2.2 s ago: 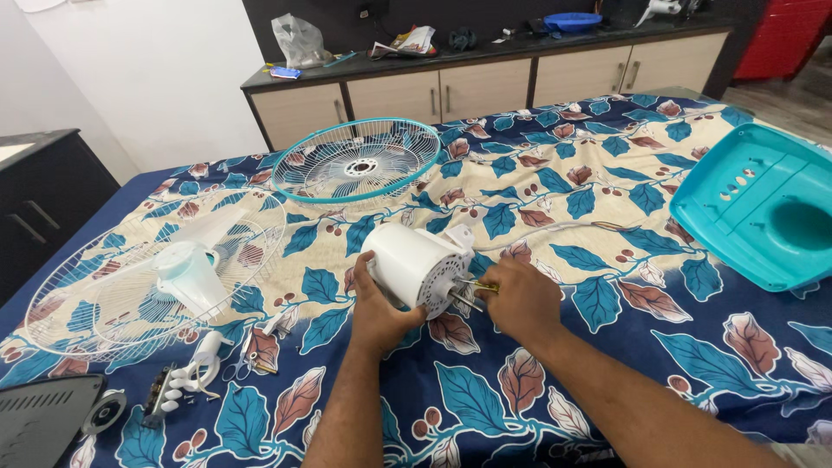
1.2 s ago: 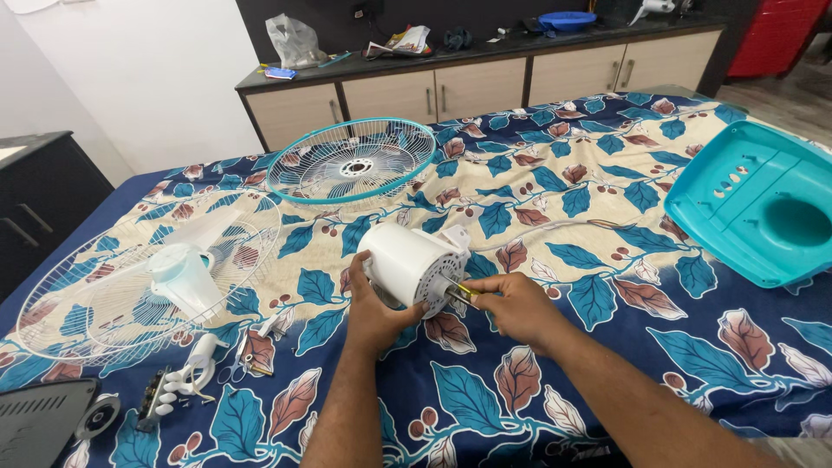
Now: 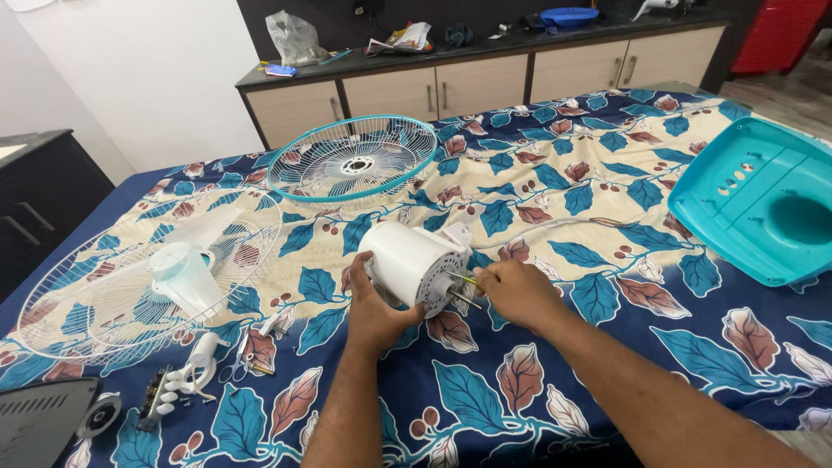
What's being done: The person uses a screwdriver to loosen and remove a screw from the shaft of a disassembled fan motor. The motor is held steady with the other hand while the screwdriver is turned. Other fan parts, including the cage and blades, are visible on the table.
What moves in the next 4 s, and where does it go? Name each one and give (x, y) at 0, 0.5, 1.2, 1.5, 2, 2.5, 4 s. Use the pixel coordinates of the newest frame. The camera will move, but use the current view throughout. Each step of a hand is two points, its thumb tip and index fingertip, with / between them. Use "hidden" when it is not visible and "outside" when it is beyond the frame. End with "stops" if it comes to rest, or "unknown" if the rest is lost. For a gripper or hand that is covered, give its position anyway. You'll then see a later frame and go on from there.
white fan motor: (412, 265) (411, 267) (410, 266) (411, 266) (412, 267) (410, 266) (397, 259)
yellow-handled screwdriver: (472, 281) (461, 282) (467, 280) (465, 278) (465, 281) (470, 277) (458, 303)
left hand: (425, 309)/(367, 252) (424, 311)/(365, 254) (422, 306)/(366, 251) (423, 307)/(364, 251) (424, 308)/(366, 252) (423, 307)/(363, 250) (412, 286)/(352, 261)
right hand: (474, 273)/(482, 294) (470, 287)/(474, 289) (457, 293)/(470, 280) (465, 275)/(479, 284) (470, 279)/(474, 286) (462, 283)/(466, 267) (470, 305)/(456, 300)

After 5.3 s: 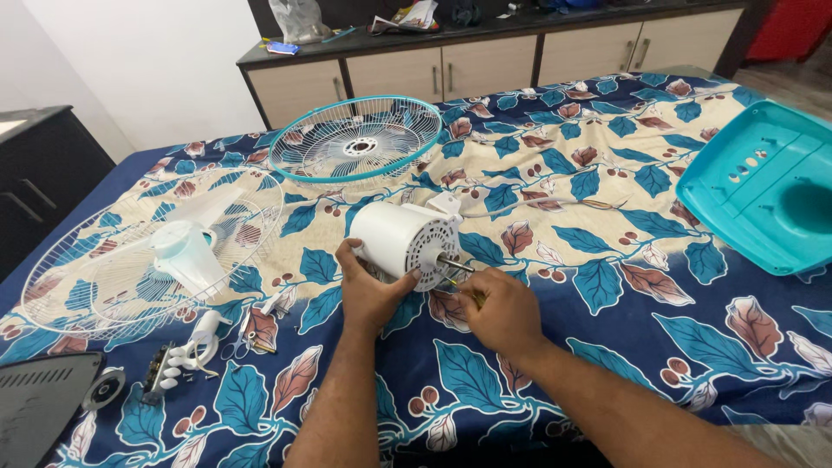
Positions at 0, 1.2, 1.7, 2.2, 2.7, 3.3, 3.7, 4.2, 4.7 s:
right hand: (458, 296)/(464, 290) (462, 289)/(468, 284) (464, 287)/(468, 286) (465, 277)/(479, 267) (463, 286)/(489, 264) (461, 281)/(479, 267) (461, 279)/(478, 265) (467, 282)/(473, 269) (467, 281)/(480, 260)

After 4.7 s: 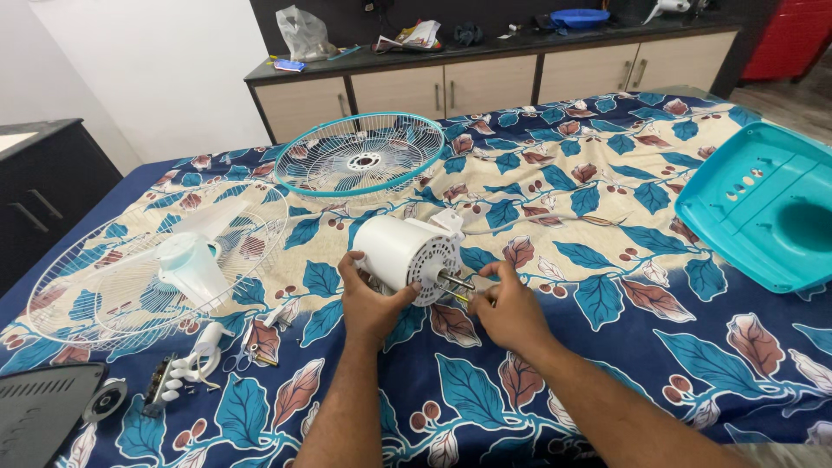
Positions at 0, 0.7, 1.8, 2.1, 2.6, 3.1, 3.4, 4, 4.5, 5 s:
yellow-handled screwdriver: (464, 300) (458, 330) (466, 322) (468, 322) (460, 311) (458, 299) (464, 305) (473, 310) (468, 310) (466, 311)
right hand: (471, 296)/(483, 276) (464, 340)/(460, 329) (470, 313)/(457, 315) (469, 312)/(457, 313) (456, 316)/(456, 308) (467, 316)/(457, 303) (466, 312)/(471, 296) (491, 294)/(493, 302) (470, 303)/(487, 300) (464, 318)/(469, 301)

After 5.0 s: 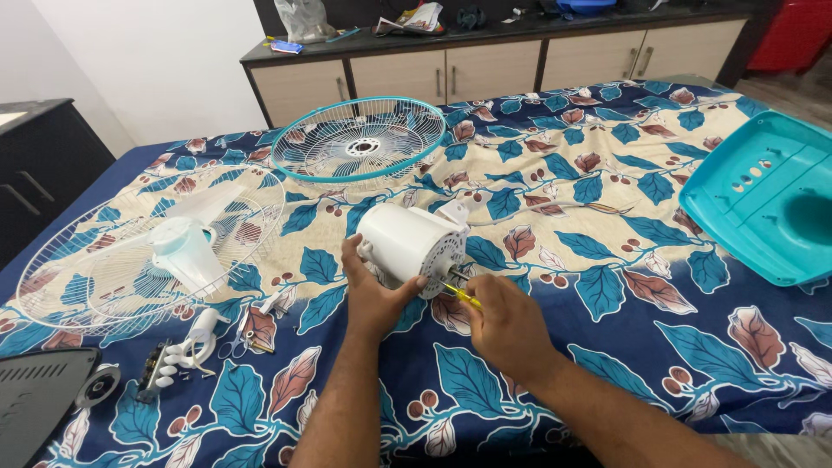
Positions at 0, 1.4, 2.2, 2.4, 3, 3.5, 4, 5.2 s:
yellow-handled screwdriver: (468, 299) (482, 285) (474, 299) (473, 296) (477, 291) (465, 285) (473, 287) (467, 290)
left hand: (422, 273)/(357, 237) (436, 263)/(401, 271) (433, 285)/(364, 229) stops
right hand: (465, 306)/(472, 289) (501, 282)/(484, 304) (470, 302)/(477, 296) (466, 298)/(475, 289) (467, 284)/(481, 276) (467, 277)/(482, 273) (461, 292)/(479, 263) (460, 298)/(469, 267)

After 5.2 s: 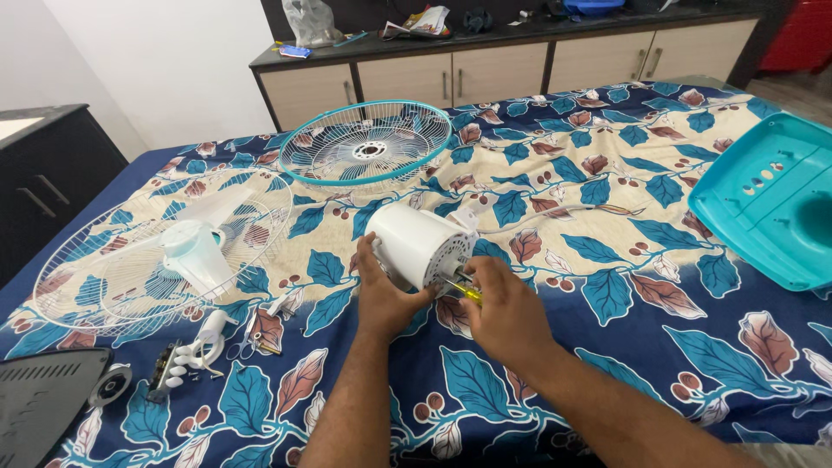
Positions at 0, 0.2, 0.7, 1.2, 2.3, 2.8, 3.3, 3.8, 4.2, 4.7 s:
yellow-handled screwdriver: (469, 292) (466, 289) (503, 271) (514, 261) (515, 262) (514, 262) (516, 263) (440, 296) (411, 313) (403, 289)
left hand: (434, 289)/(366, 233) (435, 290)/(365, 233) (432, 286)/(363, 229) (430, 276)/(429, 271) (435, 270)/(429, 268) (434, 272)/(431, 271) (441, 274)/(438, 265) (410, 265)/(406, 274) (387, 272)/(402, 285) (426, 279)/(414, 288)
right hand: (463, 301)/(471, 270) (465, 288)/(471, 268) (490, 275)/(492, 270) (494, 261)/(505, 280) (496, 260)/(502, 279) (495, 259)/(501, 279) (496, 261)/(501, 280) (454, 296)/(455, 298) (427, 306)/(436, 292) (441, 276)/(450, 267)

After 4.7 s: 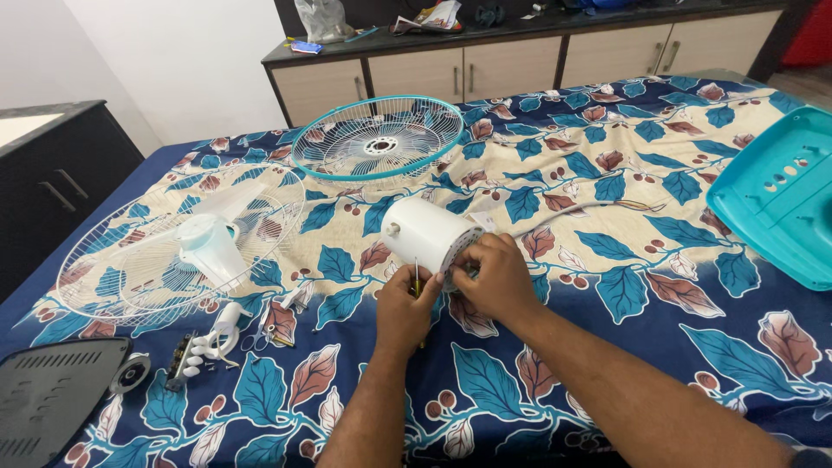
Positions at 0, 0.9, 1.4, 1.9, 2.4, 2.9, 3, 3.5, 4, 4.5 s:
yellow-handled screwdriver: (417, 286) (417, 286) (416, 287) (418, 286) (417, 286) (417, 287) (417, 287) (404, 323) (279, 361) (247, 388)
small metal screw: hidden hidden hidden hidden hidden hidden hidden (442, 314) (352, 344) (319, 352)
left hand: (441, 277)/(428, 285) (441, 276)/(430, 288) (440, 276)/(429, 287) (440, 276)/(429, 288) (440, 277)/(429, 289) (441, 278)/(430, 290) (440, 278)/(429, 290) (385, 258)/(402, 274) (246, 294)/(265, 309) (207, 333)/(224, 345)
right hand: (455, 273)/(465, 265) (460, 275)/(463, 264) (447, 276)/(460, 266) (450, 272)/(463, 266) (453, 276)/(465, 264) (450, 273)/(460, 266) (450, 272)/(461, 268) (431, 310)/(430, 303) (347, 352)/(340, 346) (318, 361)/(313, 353)

